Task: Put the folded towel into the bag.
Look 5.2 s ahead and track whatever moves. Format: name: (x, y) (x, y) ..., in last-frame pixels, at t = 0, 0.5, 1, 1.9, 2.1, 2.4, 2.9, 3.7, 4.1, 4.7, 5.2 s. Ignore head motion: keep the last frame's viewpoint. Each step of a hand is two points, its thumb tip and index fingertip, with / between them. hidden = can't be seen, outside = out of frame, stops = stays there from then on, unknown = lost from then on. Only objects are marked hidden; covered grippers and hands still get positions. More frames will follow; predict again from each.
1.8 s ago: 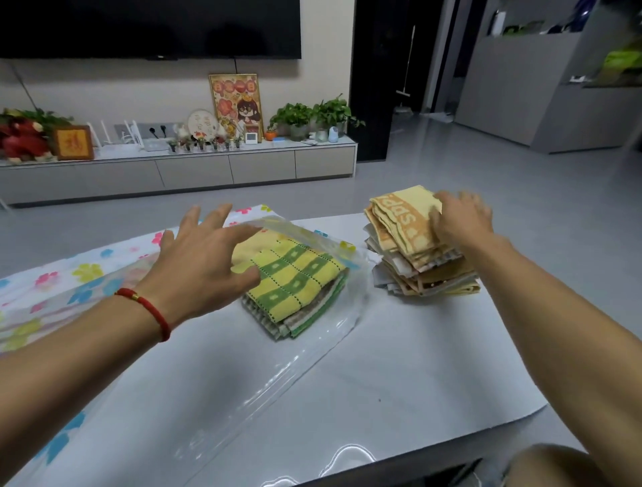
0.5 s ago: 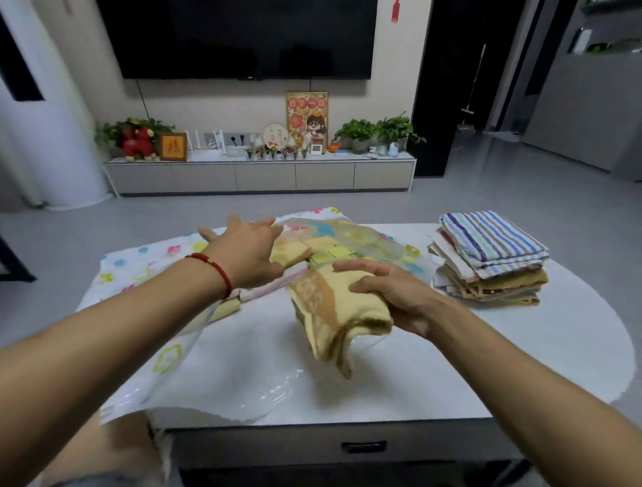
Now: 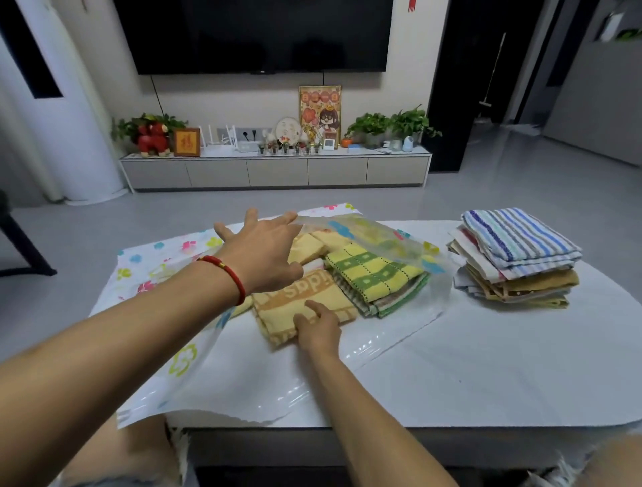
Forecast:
floral clear plastic bag: (251, 306) (249, 317) (277, 301) (274, 299) (255, 308) (257, 303) (270, 295) (248, 291) (259, 287) (288, 284) (294, 283)
yellow towel with orange lettering: (301, 304) (305, 312) (321, 320) stops
blue striped towel: (519, 238) (519, 238) (501, 230) (531, 263) (525, 302) (348, 360) (303, 293) (309, 290) stops
green and yellow checked towel: (376, 278) (376, 278) (376, 278) (376, 278) (376, 278) (376, 278) (376, 278) (385, 272) (376, 258) (375, 264) (375, 264)
left hand: (298, 265)/(300, 222) (306, 269)/(309, 228) (351, 259)/(354, 233) (300, 281)/(303, 253) (266, 305)/(266, 279) (243, 300)/(244, 265) (249, 276)/(244, 237) (344, 281)/(351, 255) (349, 262)/(356, 229) (349, 279)/(358, 239) (336, 286)/(343, 245)
right hand: (298, 316)/(305, 304) (307, 342)/(310, 333) (527, 239)/(522, 239) (545, 257)/(523, 230) (542, 294)/(510, 260) (362, 344)/(335, 317) (298, 304)/(309, 287) (379, 297)/(386, 276) (390, 297)/(383, 268) (523, 253)/(542, 246) (526, 259)/(515, 239)

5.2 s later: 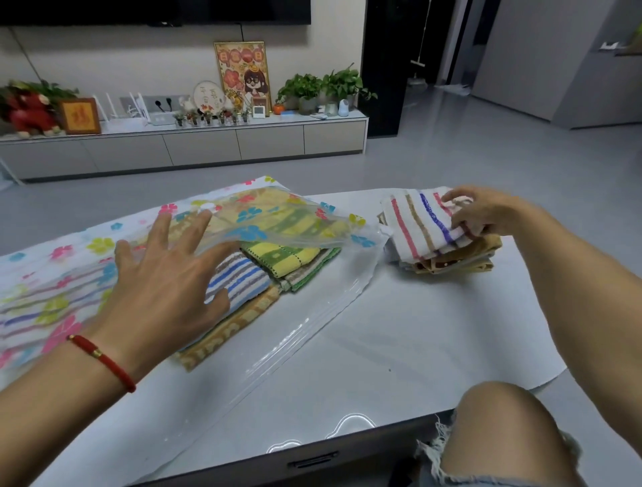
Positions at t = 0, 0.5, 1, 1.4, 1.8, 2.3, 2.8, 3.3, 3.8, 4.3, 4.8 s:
floral clear plastic bag: (171, 296) (117, 324) (116, 314) (121, 317) (124, 318) (151, 312) (178, 300) (166, 311) (144, 315) (137, 307) (146, 307)
white towel with colored stripes: (428, 223) (335, 398) (97, 310) (94, 369) (112, 389) (113, 406) stops
tan towel: (463, 253) (463, 253) (463, 253) (463, 253) (463, 253) (463, 253) (433, 227) (450, 246) (311, 398) (68, 338) (81, 361)
left hand: (230, 290)/(236, 237) (103, 389)/(109, 324) (17, 356)/(50, 270) (25, 379)/(55, 293) (80, 363)/(100, 279) (246, 285)/(253, 260) (259, 263)/(258, 228) (218, 292)/(214, 241) (69, 361)/(77, 315) (10, 364)/(48, 267) (48, 352)/(84, 268)
right hand: (450, 226)/(439, 205) (400, 314)/(377, 292) (62, 367)/(62, 335) (121, 402)/(113, 371) (163, 399)/(146, 373) (420, 249)/(411, 244) (450, 224)/(453, 207) (462, 233)/(452, 214) (354, 349)/(329, 308) (36, 380)/(51, 337) (101, 398)/(109, 349)

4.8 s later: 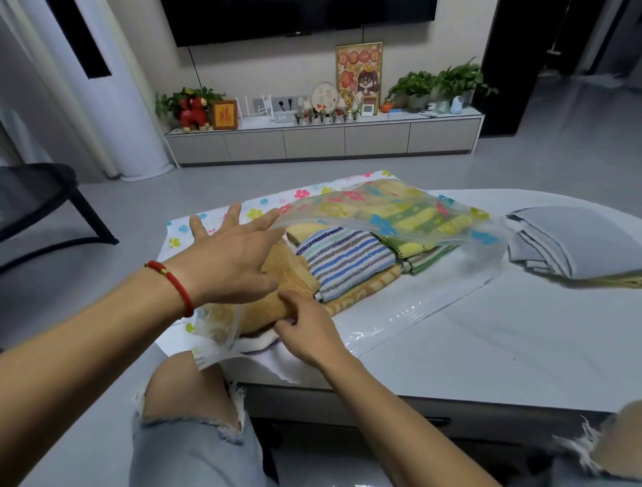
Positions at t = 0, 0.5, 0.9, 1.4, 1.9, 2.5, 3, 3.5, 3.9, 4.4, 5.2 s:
floral clear plastic bag: (326, 256) (325, 262) (321, 270) (347, 253) (331, 265) (320, 261) (321, 266) (340, 262) (350, 263) (324, 269) (330, 261)
blue striped towel: (344, 259) (361, 255) (360, 270) stops
tan towel: (266, 291) (262, 306) stops
gray towel: (577, 241) (577, 241) (577, 241) (577, 234) (615, 263) (373, 213) (375, 230) stops
yellow towel with orange logo: (612, 282) (612, 282) (612, 282) (612, 282) (612, 282) (612, 282) (612, 282) (581, 254) (571, 261) (579, 307) (317, 263)
left hand: (270, 274)/(288, 222) (347, 236)/(363, 202) (388, 239)/(411, 206) (406, 233)/(420, 185) (390, 227)/(399, 182) (358, 198)/(376, 146) (366, 211)/(382, 168) (393, 224)/(402, 187) (390, 227)/(400, 189) (340, 259)/(352, 216) (323, 227)/(343, 184)
right hand: (278, 320)/(278, 288) (351, 297)/(340, 274) (539, 266)/(526, 266) (599, 242)/(590, 227) (614, 255)/(604, 234) (388, 223)/(389, 200) (397, 245)/(396, 225) (605, 265)/(607, 258) (580, 272)/(591, 254) (590, 283)/(575, 273) (309, 281)/(308, 257)

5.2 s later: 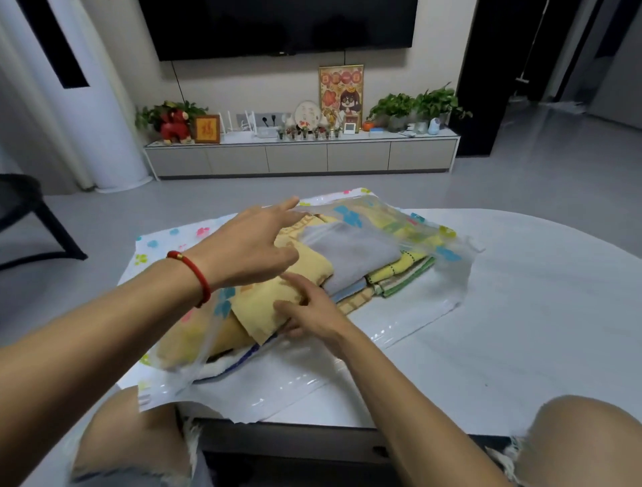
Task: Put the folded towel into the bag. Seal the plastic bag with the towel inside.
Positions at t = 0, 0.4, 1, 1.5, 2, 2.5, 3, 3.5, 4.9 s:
floral clear plastic bag: (296, 286) (285, 284) (292, 284) (288, 285) (282, 282) (293, 284) (299, 284) (335, 285) (342, 290)
yellow towel with orange logo: (281, 289) (294, 277) (285, 266) (273, 282) (260, 270) stops
left hand: (288, 251)/(310, 206) (298, 274)/(323, 217) (289, 255)/(318, 206) (290, 283)/(323, 231) (304, 330)/(327, 280) (287, 350)/(310, 321) (414, 356)/(414, 347) (540, 357)/(523, 342) (518, 351)/(508, 351)
right hand: (277, 305)/(278, 279) (337, 279)/(358, 255) (270, 276)/(274, 258) (249, 335)/(240, 307) (378, 322)/(368, 307) (386, 382)/(380, 357) (523, 324)/(527, 340) (522, 340)/(530, 349) (522, 346)/(539, 363)

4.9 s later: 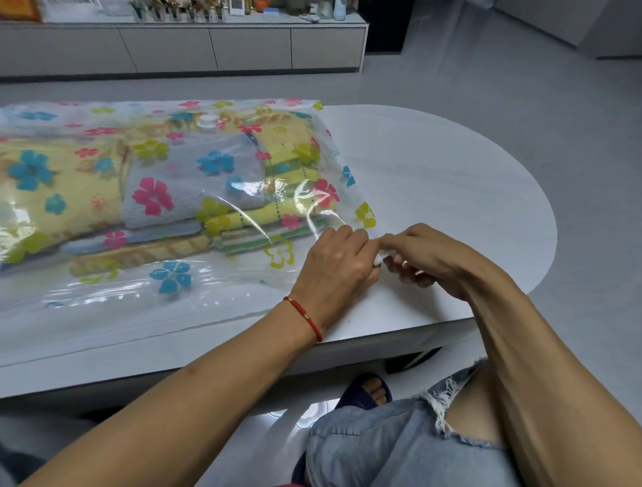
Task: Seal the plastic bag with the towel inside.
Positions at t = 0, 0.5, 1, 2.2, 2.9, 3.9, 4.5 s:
floral clear plastic bag: (155, 211) (138, 211) (135, 214) (130, 215) (119, 209) (112, 207) (98, 223)
left hand: (370, 253)/(362, 255) (282, 276)/(290, 252) (370, 283)/(362, 260) (312, 278)/(305, 276) (184, 302)/(191, 296) (28, 324)/(28, 317) outside
right hand: (377, 248)/(389, 262) (379, 260)/(387, 276) (379, 258)/(392, 276) (326, 285)/(321, 263) (341, 287)/(327, 273) (254, 305)/(226, 283) (107, 338)/(88, 329)

